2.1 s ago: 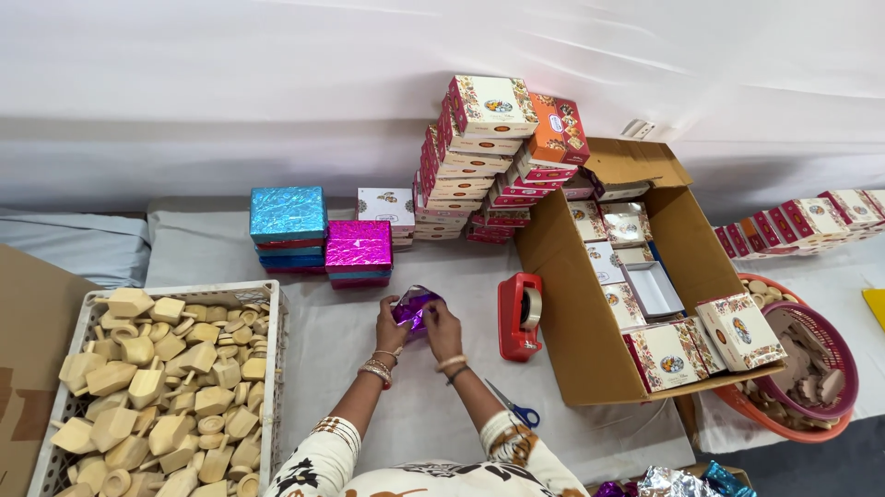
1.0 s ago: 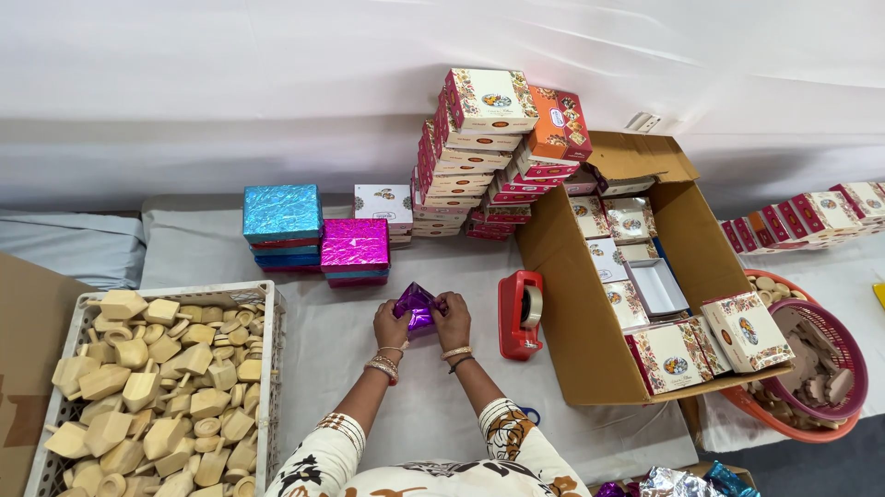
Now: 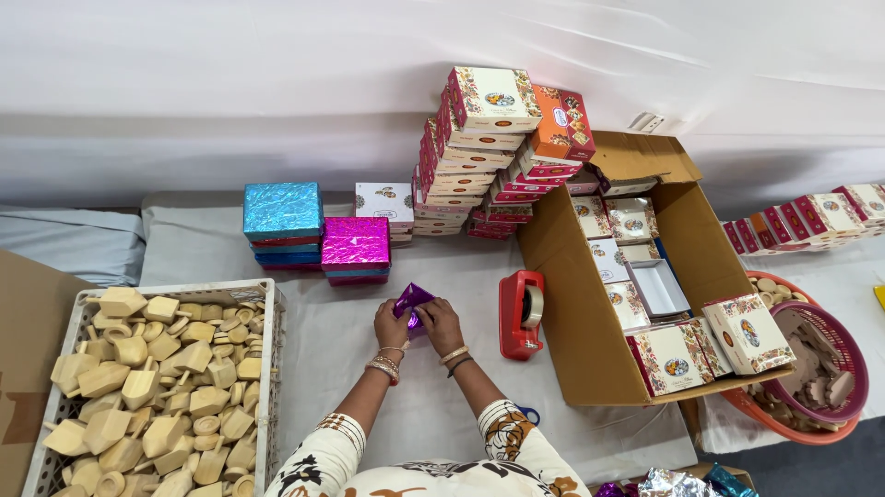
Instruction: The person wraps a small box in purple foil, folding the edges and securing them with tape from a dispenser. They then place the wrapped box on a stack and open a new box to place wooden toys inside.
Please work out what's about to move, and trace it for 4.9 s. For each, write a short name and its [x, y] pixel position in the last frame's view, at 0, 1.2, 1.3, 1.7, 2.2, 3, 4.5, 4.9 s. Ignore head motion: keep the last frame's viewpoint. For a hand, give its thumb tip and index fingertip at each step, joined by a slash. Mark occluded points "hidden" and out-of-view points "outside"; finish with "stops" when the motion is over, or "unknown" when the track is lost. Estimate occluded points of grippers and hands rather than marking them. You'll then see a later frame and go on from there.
left hand: [409, 308]/[403, 303] [408, 319]/[408, 313] [405, 322]/[408, 312] [408, 323]/[411, 309] [409, 337]/[415, 317] [396, 329]/[395, 322] [402, 322]/[407, 307] [411, 316]/[403, 298]

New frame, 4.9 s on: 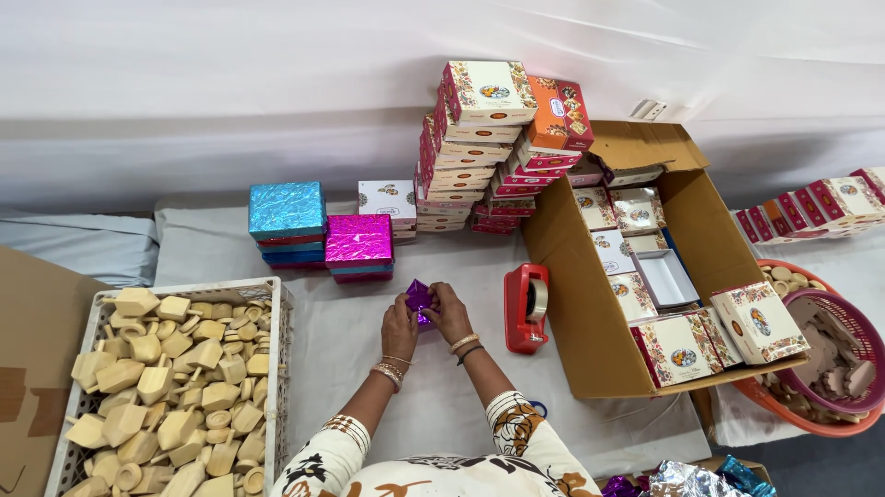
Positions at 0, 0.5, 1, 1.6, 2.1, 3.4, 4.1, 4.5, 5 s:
left hand: [416, 312]/[408, 295] [414, 314]/[416, 300] [416, 326]/[423, 311] [417, 330]/[423, 315] [416, 333]/[421, 314] [416, 334]/[420, 313] [418, 338]/[419, 311] [420, 338]/[419, 312] [426, 342]/[421, 316]
right hand: [423, 311]/[429, 291] [425, 306]/[429, 291] [431, 304]/[431, 292] [560, 333]/[561, 334] [542, 328]/[543, 332] [535, 342]/[536, 343] [479, 334]/[482, 332] [424, 303]/[426, 302] [418, 304]/[420, 303]

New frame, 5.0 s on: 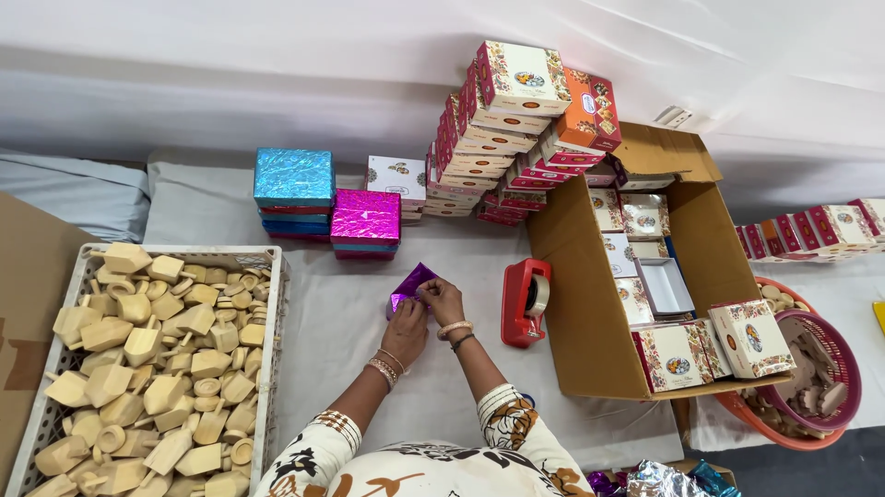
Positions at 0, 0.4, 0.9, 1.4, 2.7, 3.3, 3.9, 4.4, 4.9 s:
left hand: [425, 328]/[422, 302] [425, 329]/[422, 300] [425, 330]/[423, 306] [420, 328]/[420, 304] [412, 285]/[413, 280] stops
right hand: [419, 289]/[421, 288] [423, 290]/[425, 290] [421, 294]/[434, 283] [427, 294]/[438, 282] [435, 286]/[431, 279] [434, 284]/[430, 280] [438, 283]/[430, 270] [439, 282]/[433, 277] [429, 284]/[433, 276]

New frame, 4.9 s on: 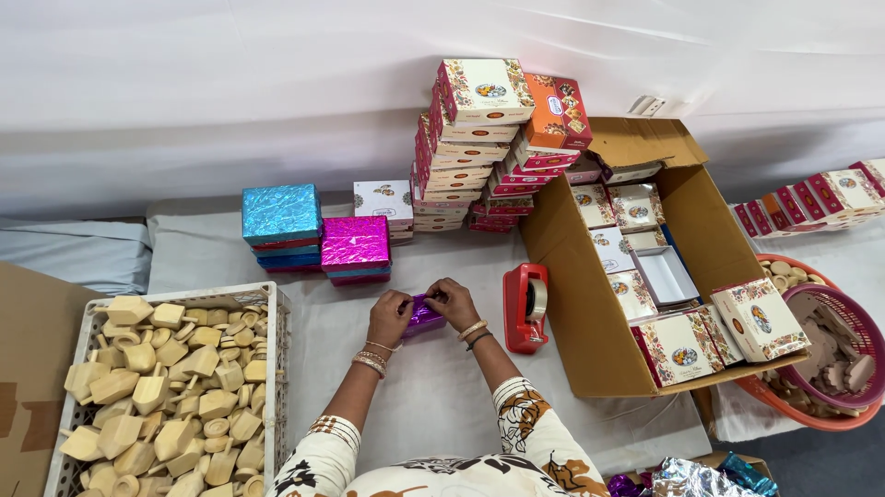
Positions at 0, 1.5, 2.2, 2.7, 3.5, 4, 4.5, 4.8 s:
left hand: [410, 304]/[409, 299] [412, 327]/[416, 316] [408, 334]/[413, 327] [418, 343]/[420, 316] [415, 351]/[423, 319] stops
right hand: [425, 301]/[428, 293] [435, 321]/[428, 313] [436, 331]/[429, 319] [443, 330]/[429, 318] [549, 348]/[552, 345] [537, 329]/[536, 330] [541, 335]/[541, 334] [538, 342]/[541, 342]

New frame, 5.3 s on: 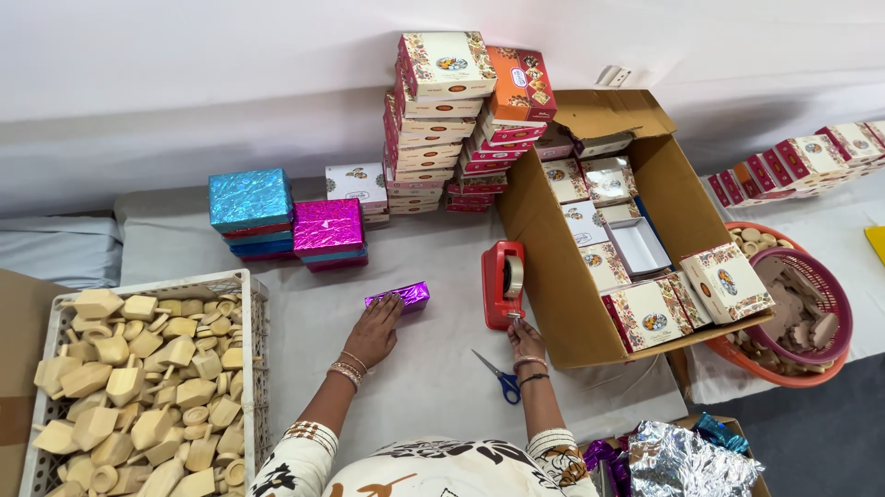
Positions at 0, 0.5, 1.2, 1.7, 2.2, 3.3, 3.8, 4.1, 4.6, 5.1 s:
left hand: [391, 330]/[400, 300] [390, 331]/[399, 301] [392, 332]/[401, 301] [391, 332]/[400, 300] [389, 331]/[397, 303] [372, 323]/[393, 305] stops
right hand: [518, 320]/[518, 319] [515, 319]/[516, 320] [422, 299]/[423, 299] [413, 293]/[417, 292] [412, 296]/[426, 283] [525, 310]/[529, 309] [530, 308]/[529, 308] [524, 317]/[525, 315] [522, 322]/[523, 323] [457, 333]/[460, 329]

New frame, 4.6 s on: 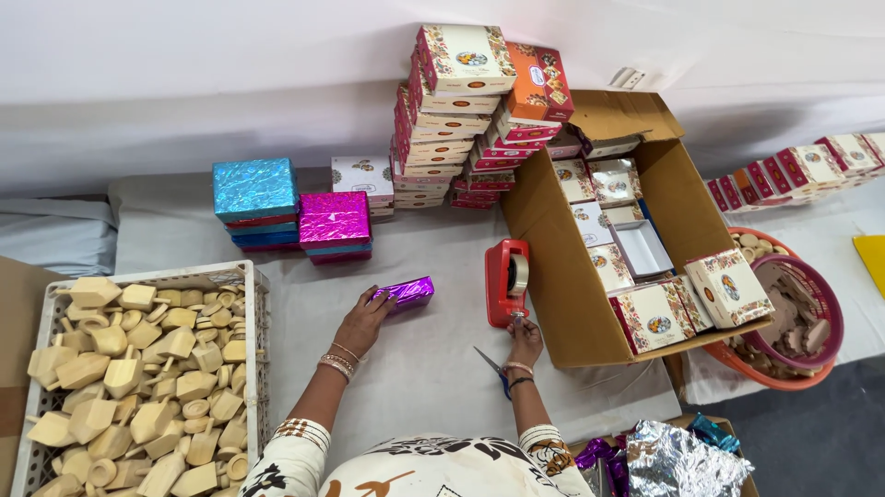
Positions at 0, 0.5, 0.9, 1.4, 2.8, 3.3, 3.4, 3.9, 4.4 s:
small box wrapped in purple foil: [404, 293] [404, 294] [401, 295] [396, 294] [405, 309] [412, 323] [410, 323] [403, 317] [398, 311]
left hand: [377, 314]/[394, 297] [376, 315]/[391, 300] [375, 314]/[390, 300] [377, 314]/[389, 300] [408, 333]/[408, 312] [394, 337]/[377, 330] [394, 337]/[378, 327] [381, 326]/[371, 304] [374, 317]/[366, 291]
right hand: [520, 318]/[520, 319] [456, 327]/[460, 323] [401, 291]/[404, 292] [395, 294]/[401, 286] [441, 306]/[425, 311] [457, 319]/[429, 323] [459, 320]/[431, 326] [445, 316]/[430, 324] [436, 316]/[428, 322]

